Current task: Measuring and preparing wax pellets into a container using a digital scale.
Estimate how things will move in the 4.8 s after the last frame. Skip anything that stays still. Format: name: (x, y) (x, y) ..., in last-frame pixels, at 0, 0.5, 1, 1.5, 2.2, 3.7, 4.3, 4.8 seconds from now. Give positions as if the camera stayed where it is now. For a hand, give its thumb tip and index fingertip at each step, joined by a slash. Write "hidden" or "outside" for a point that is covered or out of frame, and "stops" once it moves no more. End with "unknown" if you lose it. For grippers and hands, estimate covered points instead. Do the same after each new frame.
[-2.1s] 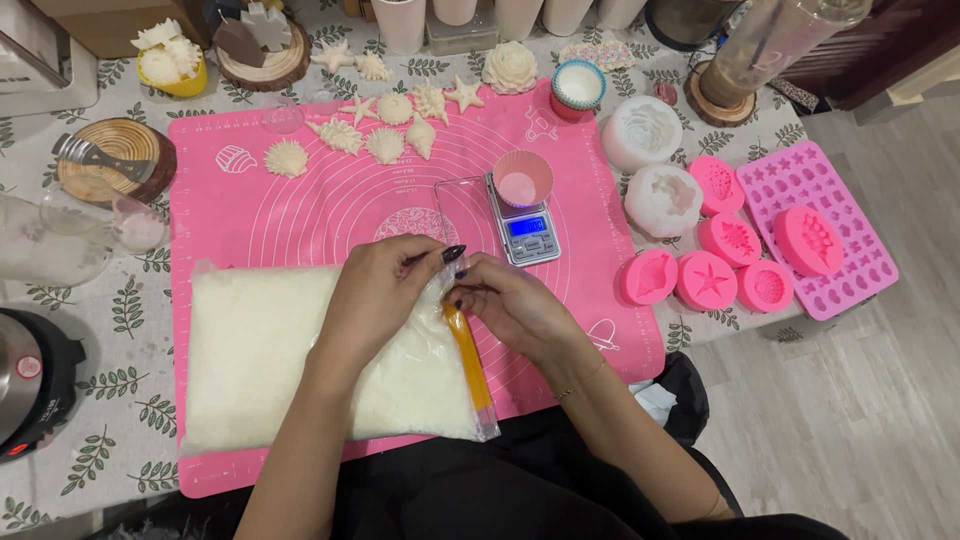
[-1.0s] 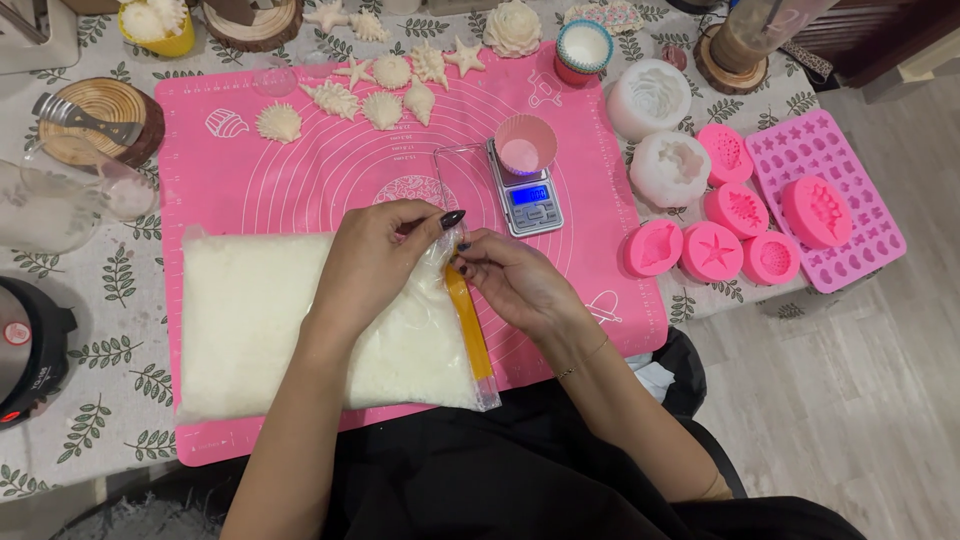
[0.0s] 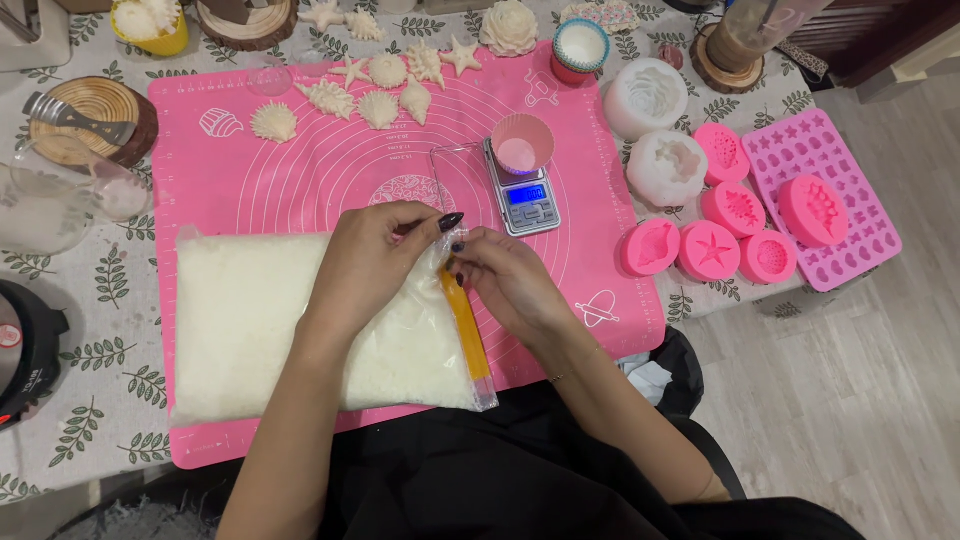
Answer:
left hand: (442, 222)/(442, 218) (442, 225)/(442, 220) (438, 224)/(439, 219) (440, 228)/(440, 221) (439, 238)/(437, 213) (430, 237)/(430, 208) (431, 233)/(426, 203) (427, 228)/(424, 187)
right hand: (468, 248)/(459, 247) (464, 250)/(471, 251) (466, 249)/(463, 248) (473, 264)/(463, 239) (467, 264)/(460, 248) (470, 273)/(451, 245) (454, 262)/(476, 265) (496, 294)/(495, 316)

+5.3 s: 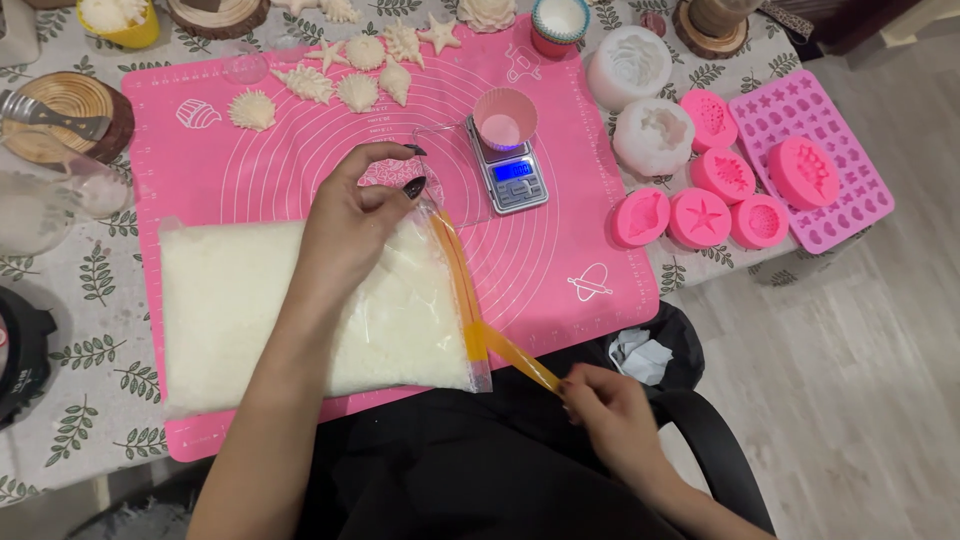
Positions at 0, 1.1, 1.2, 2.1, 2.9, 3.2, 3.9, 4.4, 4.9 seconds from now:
strip of yellow tape: (483, 333) (465, 284) (464, 286) (443, 281) (449, 283) stops
left hand: (412, 196)/(411, 154) (406, 224)/(415, 183) (408, 229)/(419, 171) (400, 209)/(405, 214) (396, 214)/(403, 208) (397, 212)/(406, 209) (392, 214)/(404, 216) stops
right hand: (569, 387)/(569, 405) (453, 231)/(431, 228) (451, 233)/(429, 220) (423, 251)/(420, 213) (424, 236)/(423, 221) (426, 235)/(430, 225) (439, 228)/(429, 214) (432, 228)/(431, 223) (431, 226)/(425, 219)

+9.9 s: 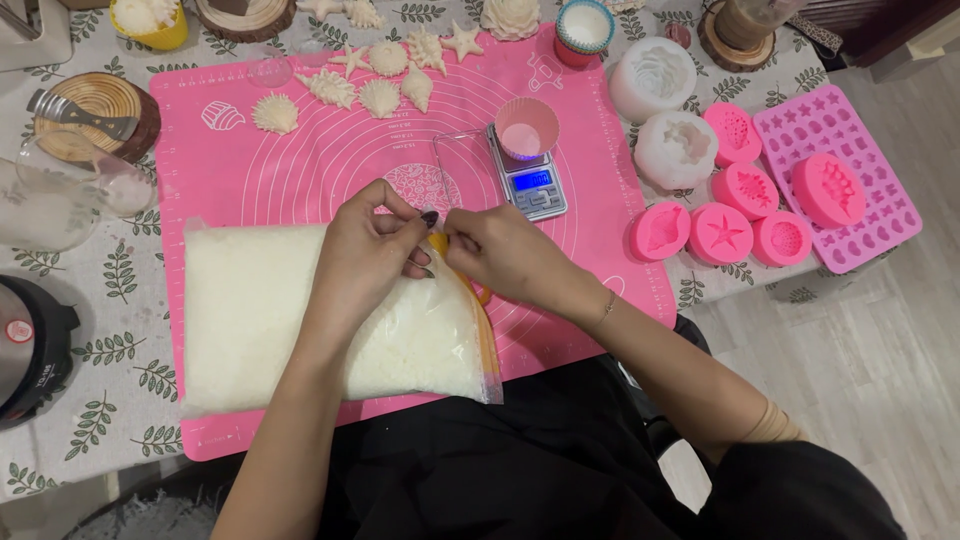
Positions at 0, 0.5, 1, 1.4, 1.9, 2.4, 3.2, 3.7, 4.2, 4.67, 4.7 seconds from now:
strip of yellow tape: (475, 289) (469, 284) (467, 287) (467, 286) (465, 287) (484, 343) (680, 352) (551, 268) (451, 221) (612, 268) (631, 270)
left hand: (424, 222)/(415, 221) (424, 222)/(414, 222) (420, 221)/(411, 220) (419, 223)/(410, 220) (427, 218)/(419, 223) (418, 215)/(413, 222) (563, 231)/(540, 181) (524, 293)/(534, 265) (415, 268)/(424, 228) (589, 274)/(579, 243) (610, 277)/(603, 246)
right hand: (452, 245)/(449, 237) (449, 241)/(453, 234) (452, 245)/(455, 240) (471, 253)/(466, 240) (458, 260)/(451, 240) (511, 379)/(503, 364) (732, 319)/(711, 320) (611, 260)/(592, 260) (514, 193)/(493, 195) (600, 299)/(622, 240) (614, 302)/(640, 249)

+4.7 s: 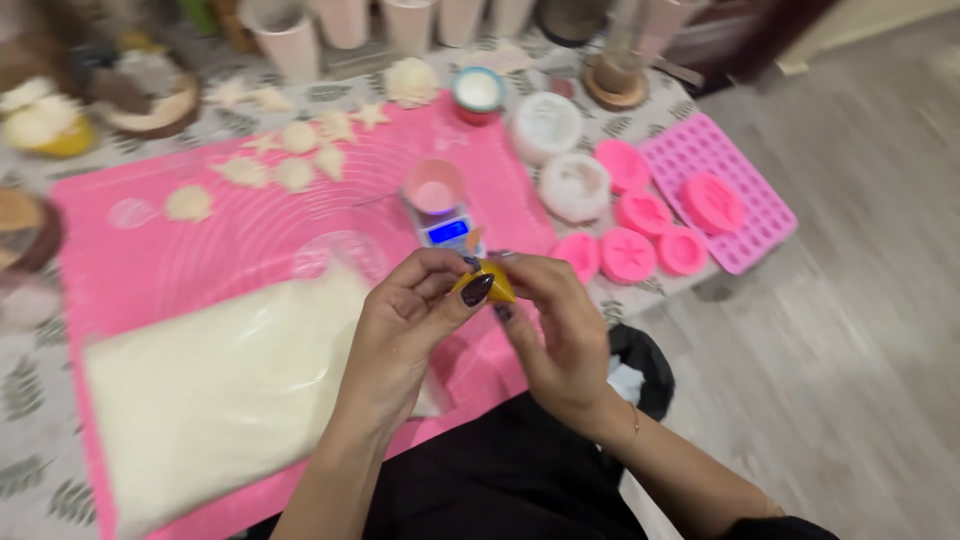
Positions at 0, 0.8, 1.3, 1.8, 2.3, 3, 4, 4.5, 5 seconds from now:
clear bag of white wax pellets: (247, 397) (247, 397) (247, 397) (247, 397) (267, 381) (225, 295) (273, 280) (270, 283) (289, 298)
strip of yellow tape: (486, 283) (649, 375) (633, 408) (638, 392) (638, 392) hidden hidden hidden hidden
left hand: (475, 293)/(471, 268) (613, 246)/(607, 211) unknown
right hand: (492, 317)/(492, 264) (658, 380)/(655, 379) (631, 417)/(635, 420) (722, 350)/(707, 363) (426, 335)/(416, 308) (140, 199)/(122, 195) (207, 188)/(200, 187) (214, 192)/(210, 192) (220, 196)/(216, 200)

